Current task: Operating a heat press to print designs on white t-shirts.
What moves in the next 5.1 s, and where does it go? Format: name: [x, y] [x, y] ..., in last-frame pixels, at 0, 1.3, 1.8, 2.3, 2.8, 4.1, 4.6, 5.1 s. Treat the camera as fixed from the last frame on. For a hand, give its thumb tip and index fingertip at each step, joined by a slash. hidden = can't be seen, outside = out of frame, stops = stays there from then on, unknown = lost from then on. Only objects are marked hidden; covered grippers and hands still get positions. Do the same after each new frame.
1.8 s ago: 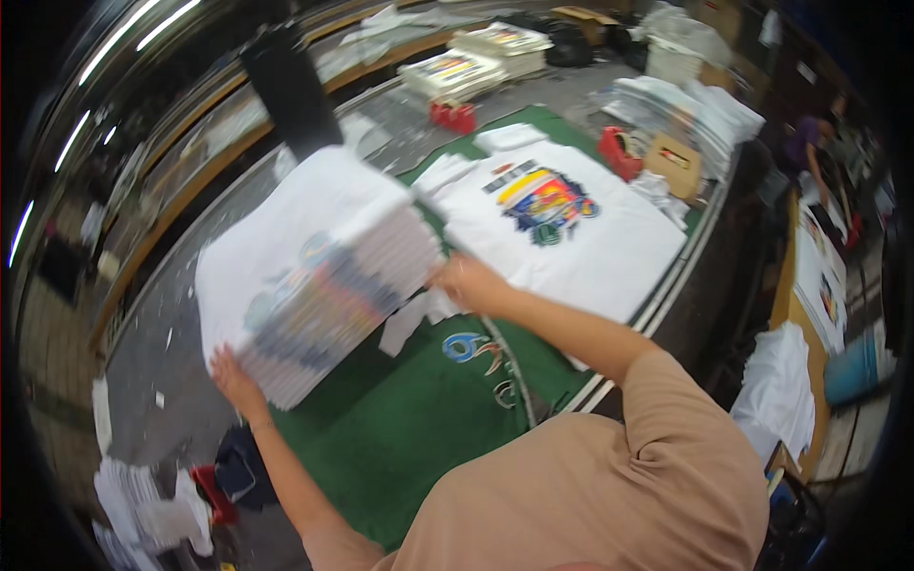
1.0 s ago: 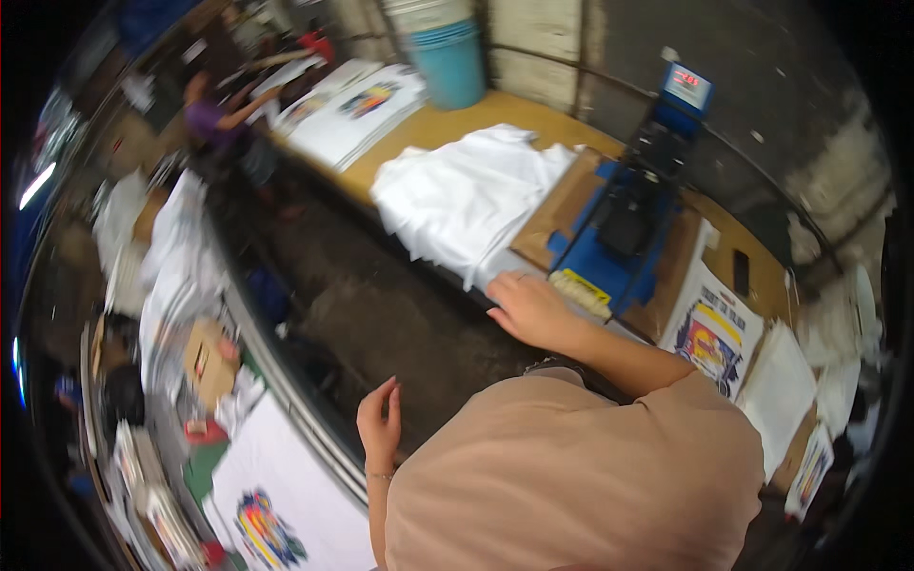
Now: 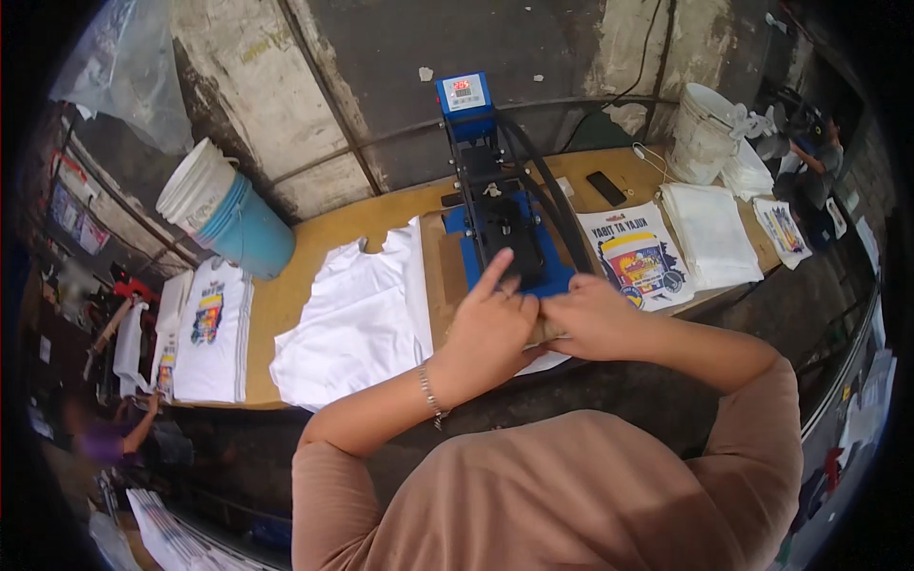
blue heat press lid with handle: [503, 246] [501, 218] stops
used white transfer sheet: hidden [681, 205] [681, 231] [708, 241] stops
printed white t-shirt: [546, 361] [546, 361] [546, 361] [546, 361] [514, 344] outside hidden outside
left hand: [525, 348]/[517, 329] [624, 322]/[627, 330] [635, 344]/[633, 351] [425, 381]/[419, 382] [417, 369]/[427, 363] unknown
right hand: [559, 343]/[554, 319] [715, 252]/[716, 248] [702, 264]/[711, 261] [660, 268]/[652, 263] [649, 272]/[642, 267] unknown

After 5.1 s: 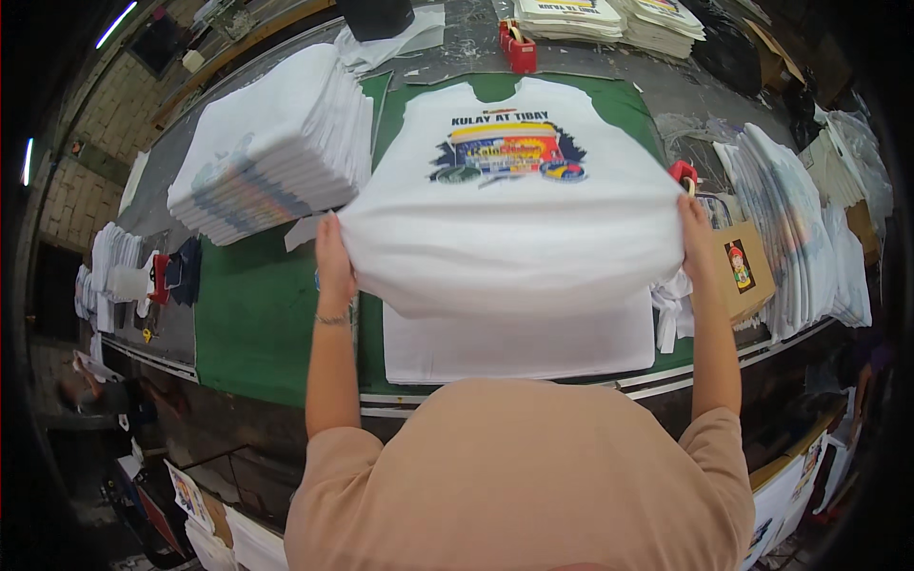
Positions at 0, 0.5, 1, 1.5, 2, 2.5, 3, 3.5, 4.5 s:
printed white t-shirt: [507, 200] [514, 249] [519, 273] [542, 296] [542, 296] [542, 296] [542, 296] [542, 296] hidden
plain white t-shirt: outside outside outside outside outside [618, 569] [613, 565] outside outside
left hand: [331, 215]/[346, 214] [398, 339]/[392, 320] [388, 359]/[383, 332] [425, 324]/[423, 297] [629, 473]/[641, 468] [671, 550]/[674, 549] [674, 550]/[677, 551] outside outside
right hand: [682, 196]/[674, 198] [635, 319]/[638, 302] [651, 332]/[655, 313] outside outside outside outside outside outside

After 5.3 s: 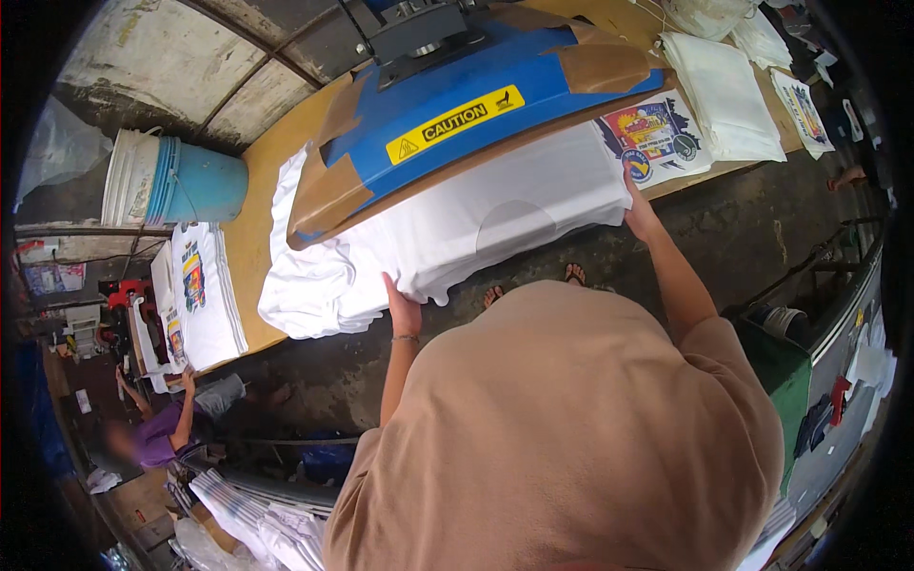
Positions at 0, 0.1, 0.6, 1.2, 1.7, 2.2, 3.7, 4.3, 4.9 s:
plain white t-shirt: [500, 214] [496, 209] [496, 206] [498, 205] [490, 183] [498, 212] [447, 177] stops
transfer sheet with colorful design: [651, 140] [651, 140] [651, 140] [651, 140] [651, 140] [651, 140] [675, 125] [634, 196] [499, 191]
left hand: [391, 271]/[409, 264] [385, 282]/[398, 280] [392, 287]/[417, 288] [381, 262]/[391, 254] unknown
right hand: [629, 170]/[607, 175] [632, 180]/[617, 181] [631, 190]/[618, 205] [625, 163]/[614, 166] [544, 40]/[543, 34] [555, 30]/[545, 47] [631, 153]/[631, 151] [706, 211]/[709, 194] [590, 176]/[585, 153]

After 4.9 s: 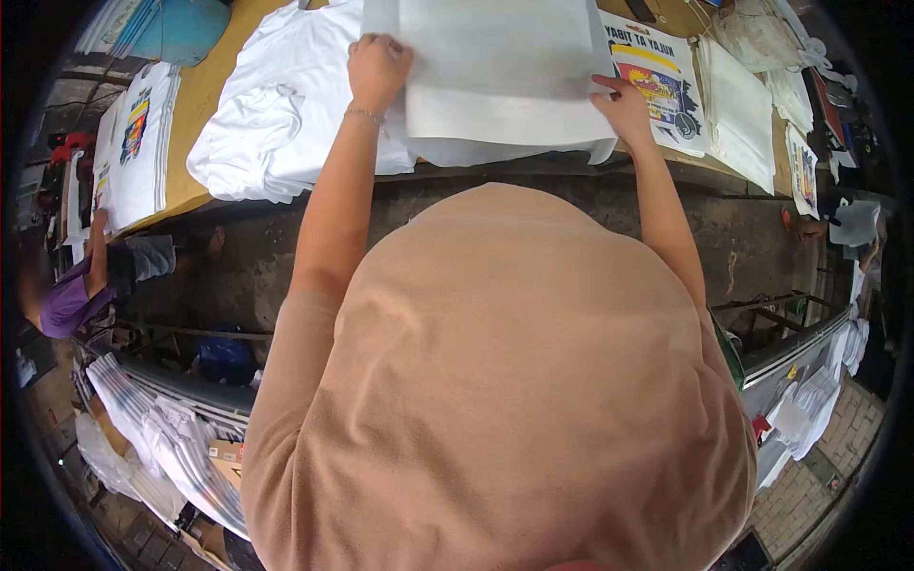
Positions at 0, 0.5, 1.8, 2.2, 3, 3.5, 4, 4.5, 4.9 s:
blue heat press lid with handle: outside outside outside outside outside [475, 5] [467, 11] stops
plain white t-shirt: [493, 151] [493, 151] [486, 115] [381, 50] stops
transfer sheet with colorful design: [500, 64] [501, 45] [494, 50] [492, 48] [498, 43] hidden hidden hidden hidden
left hand: [409, 48]/[400, 48] [398, 24]/[385, 22] [324, 68]/[325, 56] [389, 84]/[386, 58] unknown
right hand: [595, 96]/[596, 76] [575, 65]/[577, 48] [642, 74]/[634, 48] [600, 94]/[597, 73] unknown

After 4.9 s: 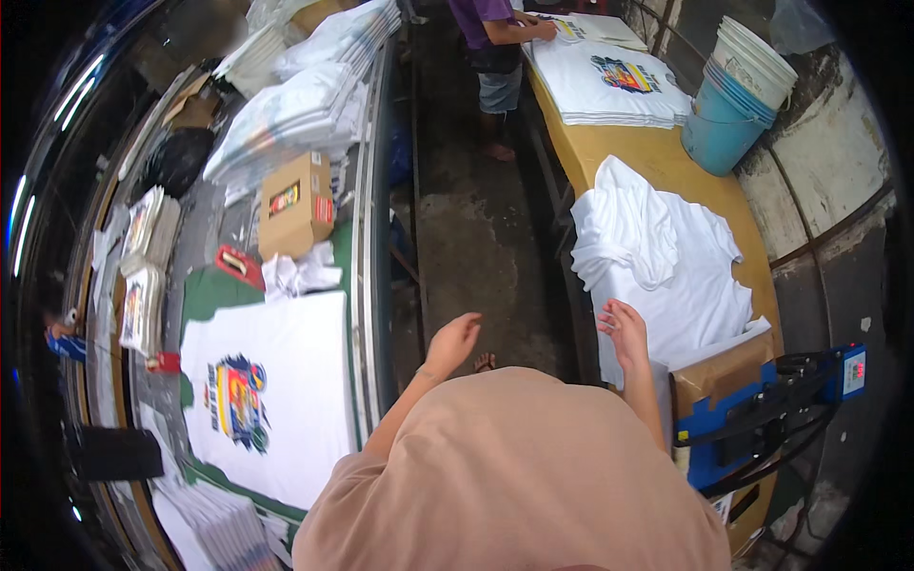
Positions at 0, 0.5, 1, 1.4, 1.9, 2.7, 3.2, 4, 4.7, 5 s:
plain white t-shirt: [626, 228] [624, 228] [629, 227] [638, 223] [668, 143] [684, 108] [685, 116] [654, 140] [641, 236] [676, 312]
left hand: [475, 329]/[474, 320] [548, 240]/[549, 236] [597, 177]/[590, 171] [637, 164]/[640, 176] [662, 78]/[669, 76] [660, 33]/[659, 27] [650, 19]/[656, 17] [595, 9]/[599, 5] [641, 122]/[647, 131] [634, 182]/[636, 188]
right hand: [618, 306]/[611, 304] [644, 279]/[640, 287] [659, 304]/[649, 294] [691, 321]/[685, 313] [738, 313]/[753, 307] [788, 315]/[795, 333] [778, 331]/[785, 344] [744, 426]/[753, 412] [720, 334]/[719, 339] [721, 202]/[714, 205]

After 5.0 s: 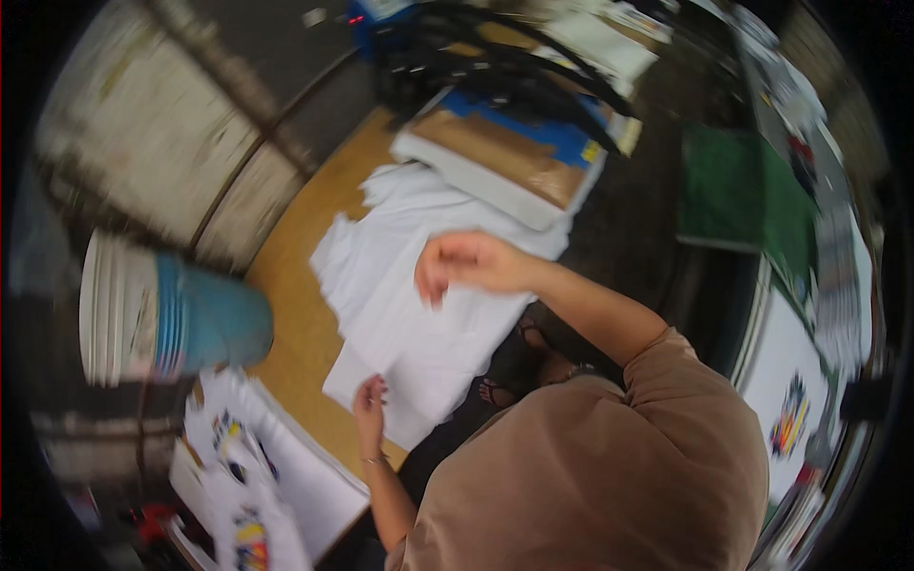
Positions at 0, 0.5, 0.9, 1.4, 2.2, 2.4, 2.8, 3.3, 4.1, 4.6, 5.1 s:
left hand: [380, 385]/[379, 377] [594, 325]/[594, 320] [703, 295]/[700, 296] [778, 283]/[771, 293] [778, 303]/[767, 317] [781, 301]/[770, 315] [784, 302]/[770, 317] [772, 310]/[765, 317] stops
right hand: [441, 275]/[437, 282] [848, 427]/[843, 391] [770, 283]/[774, 287] [770, 315]/[771, 319] [770, 304]/[769, 312] [769, 307]/[768, 315] [768, 308]/[768, 317] [774, 317]/[772, 320] [774, 312]/[771, 314] [779, 331]/[776, 333] [775, 313]/[770, 322]

